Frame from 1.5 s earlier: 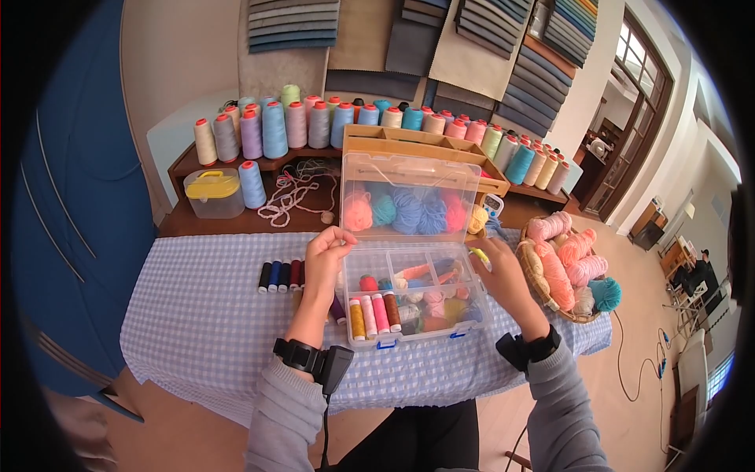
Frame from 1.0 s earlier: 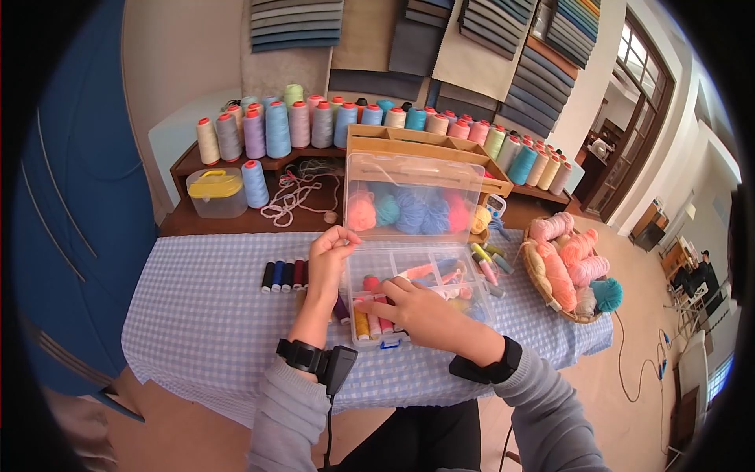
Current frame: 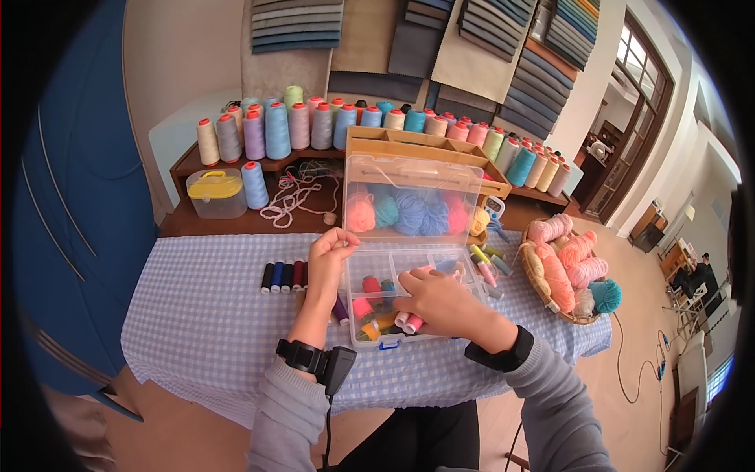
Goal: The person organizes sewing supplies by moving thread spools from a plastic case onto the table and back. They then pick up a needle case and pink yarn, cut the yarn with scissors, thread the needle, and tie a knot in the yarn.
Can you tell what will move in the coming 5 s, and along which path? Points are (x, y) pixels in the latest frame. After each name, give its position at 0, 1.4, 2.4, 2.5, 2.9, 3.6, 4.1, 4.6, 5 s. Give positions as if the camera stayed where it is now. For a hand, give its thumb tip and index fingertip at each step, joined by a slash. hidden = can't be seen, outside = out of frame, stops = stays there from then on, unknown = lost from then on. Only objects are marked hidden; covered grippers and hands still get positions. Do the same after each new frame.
bunch of black, maroon and peach thread spools: (298, 275) (298, 275) (325, 262) (329, 262) (340, 259) (362, 240) (401, 260) stops
left hand: (353, 247)/(354, 244) (350, 246)/(352, 242) (332, 270)/(314, 252) (334, 270)/(318, 251) (340, 271)/(329, 251) (352, 236)/(343, 226) (383, 258)/(380, 248) (383, 260)/(381, 250) (376, 251)/(373, 237)
right hand: (415, 317)/(400, 307) (497, 228)/(486, 224) (483, 240)/(475, 236) stops

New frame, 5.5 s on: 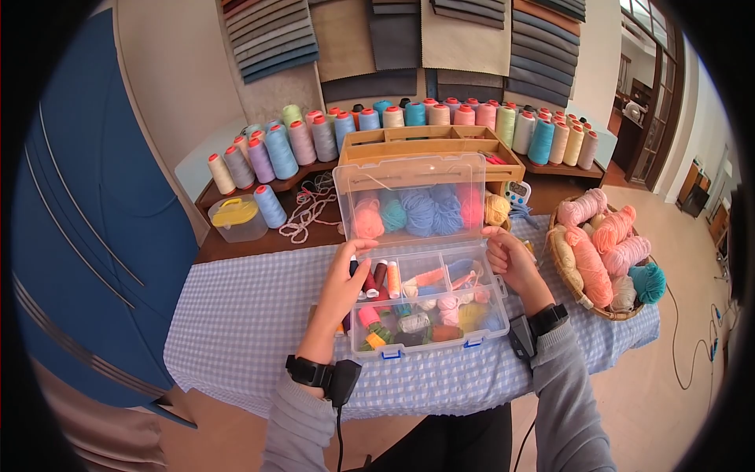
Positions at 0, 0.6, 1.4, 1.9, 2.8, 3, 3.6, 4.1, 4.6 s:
pair of blue and navy thread spools: (355, 269) (333, 260) (351, 277) (374, 310) (370, 324) stops
left hand: (371, 264)/(372, 247) (356, 255)/(352, 244) (347, 244)/(364, 245) (391, 279)/(394, 269) (387, 273)/(391, 270) (381, 268)/(382, 260) (393, 299)/(396, 273) (394, 322)/(401, 273) (333, 272)/(319, 268)

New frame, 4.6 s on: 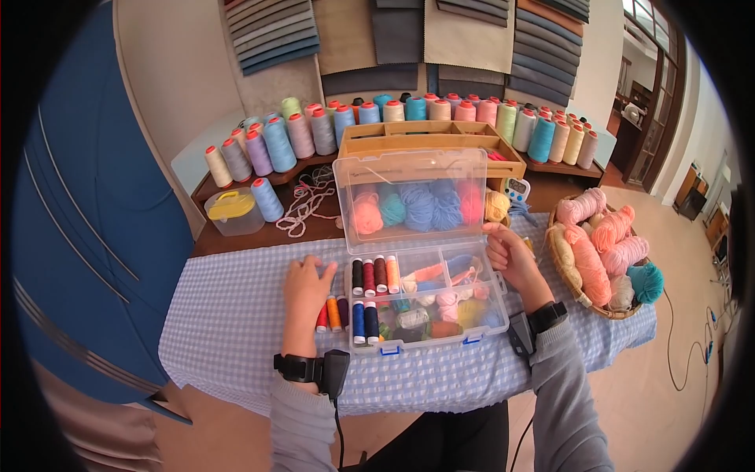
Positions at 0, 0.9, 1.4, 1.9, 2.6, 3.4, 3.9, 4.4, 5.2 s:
gray thread spool: (334, 274) (338, 274) (318, 260) (376, 288) (388, 316) (385, 314) (387, 321) stops
white thread spool: hidden hidden (328, 264) (386, 265) (405, 314) (411, 320) (410, 319) (408, 326) (398, 319)
left hand: (331, 267)/(317, 262) (347, 281)/(342, 265) (325, 254)/(317, 252) (366, 260)/(357, 252) (399, 299)/(412, 292) (404, 304)/(414, 287) (400, 306)/(410, 284) (404, 318)/(411, 311) (338, 243)/(344, 239)

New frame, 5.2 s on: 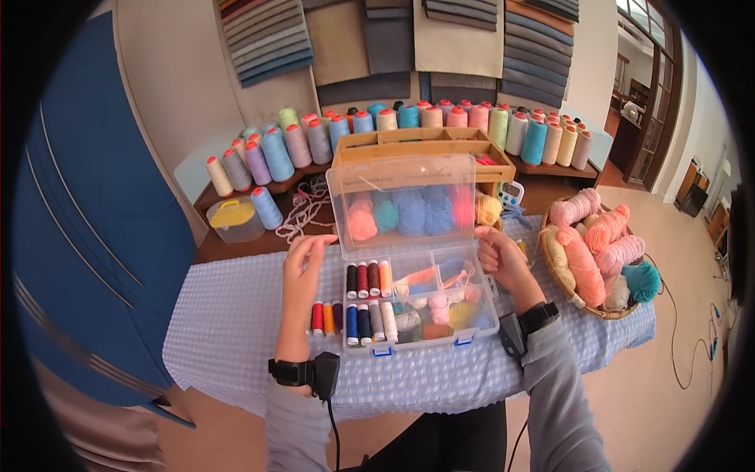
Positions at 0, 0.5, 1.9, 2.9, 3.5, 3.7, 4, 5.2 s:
bunch of red, orange, purple and tan thread spools: (324, 319) (334, 312) (424, 263) (429, 271) (413, 273) stops
left hand: (330, 249)/(337, 245) (340, 317)/(315, 288) (417, 257)/(412, 241) (440, 292)/(428, 252) (409, 322)/(411, 281) (403, 324)/(407, 284) (389, 323)/(390, 287) (318, 233)/(343, 229)

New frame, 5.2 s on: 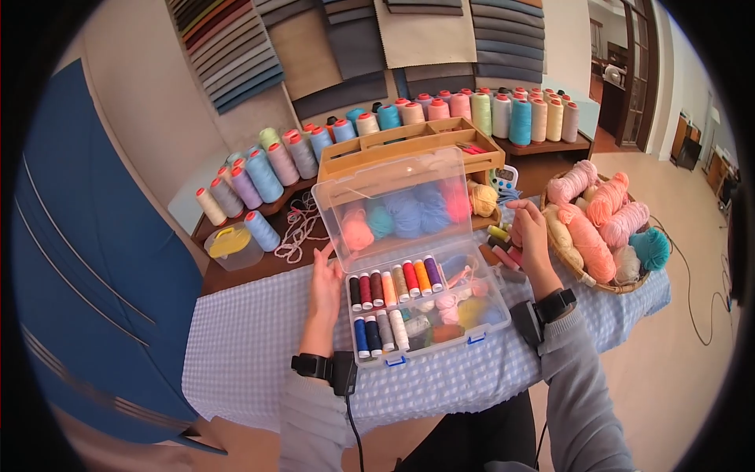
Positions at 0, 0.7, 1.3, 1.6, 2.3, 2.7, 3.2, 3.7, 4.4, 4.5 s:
bunch of olive, pale blue and mustard thread spools: hidden hidden hidden hidden hidden hidden (504, 223) (491, 224) (459, 239) (451, 254)
left hand: (313, 250)/(339, 241) (353, 255)/(347, 236) (341, 264)/(328, 236) (340, 267)/(328, 238) (314, 264)/(312, 241) (304, 255)/(331, 244) (300, 252)/(330, 248) (297, 253)/(325, 257) (317, 254)/(327, 267) (318, 254)/(327, 266)
right hand: (518, 208)/(510, 205) (521, 208)/(514, 206) (514, 213)/(511, 208) (493, 238)/(504, 213) (499, 245)/(511, 224) (500, 241)/(513, 222) (507, 222)/(512, 211) (499, 219)/(494, 209) (477, 230)/(471, 211) (477, 231)/(470, 213)

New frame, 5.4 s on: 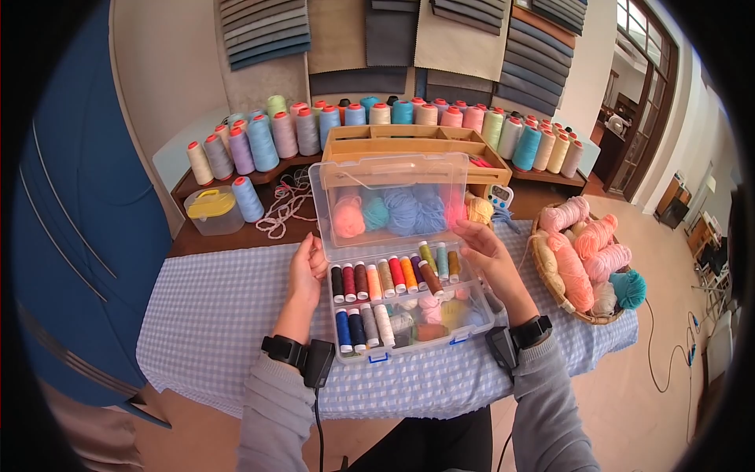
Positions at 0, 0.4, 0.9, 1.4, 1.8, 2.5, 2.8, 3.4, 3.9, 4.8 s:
brown thread spool: (431, 278) (431, 278) (431, 278) (431, 278) (431, 278) (424, 289) (401, 314) stops
right hand: (463, 251)/(459, 224) (471, 249)/(458, 224) (470, 249)/(458, 223) (452, 272)/(437, 243) (452, 269)/(437, 243) (454, 284)/(430, 270) (451, 282)/(428, 264) (496, 236)/(492, 223) (484, 259)/(488, 241) (486, 255)/(491, 240)

